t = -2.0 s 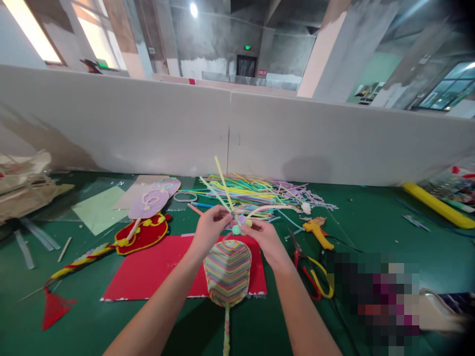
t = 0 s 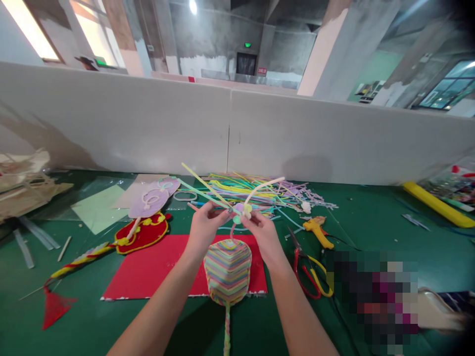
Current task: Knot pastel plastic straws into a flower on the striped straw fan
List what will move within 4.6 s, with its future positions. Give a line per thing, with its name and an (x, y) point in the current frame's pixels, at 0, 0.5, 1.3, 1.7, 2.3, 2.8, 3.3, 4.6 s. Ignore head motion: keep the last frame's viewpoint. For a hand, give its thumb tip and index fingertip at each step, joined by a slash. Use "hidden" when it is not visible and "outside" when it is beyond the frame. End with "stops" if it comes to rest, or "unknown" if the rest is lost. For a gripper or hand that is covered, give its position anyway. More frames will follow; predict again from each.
pastel straw flower with long loose ends: (240, 212) (238, 209) (233, 219) (233, 218) stops
left hand: (232, 211)/(228, 206) (224, 215)/(221, 210) (230, 225)/(234, 224) (231, 221)/(236, 217) (226, 215)/(227, 213) stops
right hand: (243, 217)/(241, 212) (242, 211)/(236, 208) (233, 225)/(230, 224) (235, 225)/(232, 225) (234, 216)/(231, 217) (232, 222)/(233, 222) (232, 220)/(233, 217) (242, 212)/(240, 208)

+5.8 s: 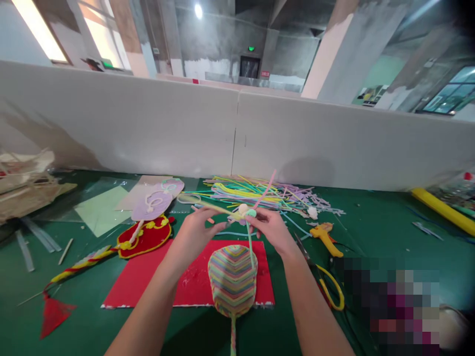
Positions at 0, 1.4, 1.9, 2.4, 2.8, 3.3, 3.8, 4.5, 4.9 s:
left hand: (225, 222)/(226, 212) (235, 218)/(239, 218) (236, 220)/(235, 229) (234, 218)/(235, 226) (237, 228)/(240, 220) (236, 222)/(237, 226) (239, 222)/(236, 228) (236, 222)/(233, 227) (234, 219)/(239, 213)
right hand: (247, 217)/(244, 216) (244, 220)/(243, 219) (243, 222)/(239, 218) (243, 220)/(241, 216) (245, 218)/(242, 216) (241, 225)/(241, 219) (241, 219)/(242, 214) stops

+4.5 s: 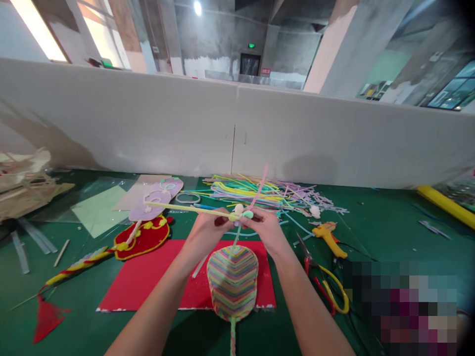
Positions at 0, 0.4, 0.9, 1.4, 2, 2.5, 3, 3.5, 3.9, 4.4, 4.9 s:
pastel straw flower with long loose ends: (240, 215) (243, 213) (240, 214) (238, 218) (236, 217) (242, 210) (245, 208) (244, 208) (244, 208) (248, 208) (240, 211)
left hand: (235, 222)/(232, 227) (233, 219)/(238, 213) (232, 214)/(233, 220) (234, 219)/(230, 221) (234, 214)/(231, 207) (233, 213)/(239, 209) (241, 215)/(245, 213) (239, 215)/(242, 213) (236, 215)/(239, 213) (237, 225)/(244, 226) (233, 216)/(232, 218)
right hand: (240, 219)/(240, 215) (242, 217)/(241, 215) (239, 219)/(239, 215) (239, 222)/(236, 215) (237, 219)/(234, 216) (243, 213)/(241, 211) (245, 211)/(247, 210) (245, 209)/(243, 209) (240, 212)/(240, 213) (245, 209)/(246, 215) (238, 214)/(236, 222)

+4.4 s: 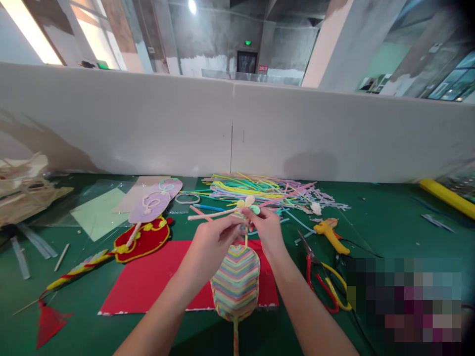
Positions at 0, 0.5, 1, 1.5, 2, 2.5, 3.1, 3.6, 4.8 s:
pastel straw flower with long loose ends: (248, 207) (239, 210) (240, 211) (238, 216) (237, 219) (240, 221) (244, 221) (215, 198) (233, 205)
left hand: (236, 224)/(243, 225) (233, 215)/(232, 218) (229, 216)/(233, 217) (229, 222)/(229, 227) (231, 220)/(233, 218) (237, 221)/(238, 221) (243, 228)/(243, 225) (217, 204)/(217, 200) (231, 209)/(233, 206)
right hand: (244, 208)/(246, 214) (238, 213)/(236, 221) (238, 212)/(236, 219) (236, 221)/(235, 227) (235, 225)/(235, 231) (238, 227)/(239, 219) (244, 229)/(247, 219) (260, 212)/(255, 208) (249, 207)/(248, 206)

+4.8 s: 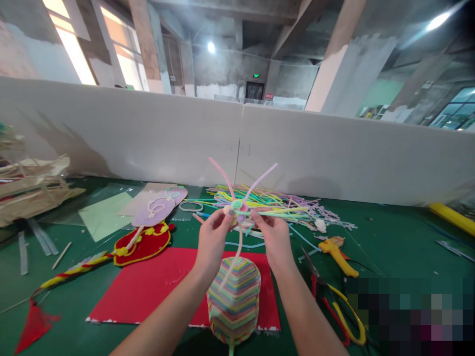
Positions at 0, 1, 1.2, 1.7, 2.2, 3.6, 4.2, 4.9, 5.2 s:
pastel straw flower with long loose ends: (237, 210) (238, 212) (240, 213) (238, 213) (240, 214) (241, 214) (238, 213) (245, 219) (246, 221)
left hand: (236, 212)/(237, 211) (243, 216)/(241, 212) (245, 217)/(243, 214) (242, 213)/(240, 214) (242, 216)/(240, 216) (240, 217)/(240, 217) (238, 216)/(238, 212) (245, 218)/(244, 215) (248, 222)/(245, 215)
right hand: (253, 212)/(251, 212) (258, 224)/(256, 223) (264, 221)/(260, 221) (265, 222)/(257, 217) (265, 222)/(258, 220) (269, 217)/(259, 212) (286, 205)/(300, 193) (257, 211)/(255, 212) (257, 212)/(256, 213)

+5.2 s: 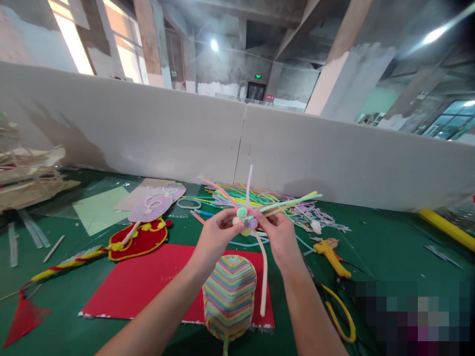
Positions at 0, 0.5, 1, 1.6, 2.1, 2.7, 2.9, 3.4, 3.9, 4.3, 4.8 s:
pastel straw flower with long loose ends: (245, 220) (243, 217) (239, 220) (239, 218) (240, 219) (243, 220) (242, 221) (241, 227) (241, 221) (241, 232) (239, 239)
left hand: (247, 220)/(244, 213) (238, 214)/(232, 208) (235, 216)/(235, 216) (236, 212)/(234, 214) (238, 213)/(234, 213) (236, 215)/(236, 212) (238, 218)/(237, 217) (242, 224)/(240, 224) (236, 212)/(237, 216) (223, 213)/(229, 208) (236, 230)/(242, 230)
right hand: (256, 211)/(255, 211) (251, 216)/(250, 215) (243, 225)/(246, 217) (243, 221)/(242, 214) (244, 222)/(243, 214) (247, 223)/(245, 215) (247, 224)/(246, 216) (242, 233)/(246, 221) (239, 225)/(242, 215) (244, 238)/(243, 228) (242, 245)/(241, 235)

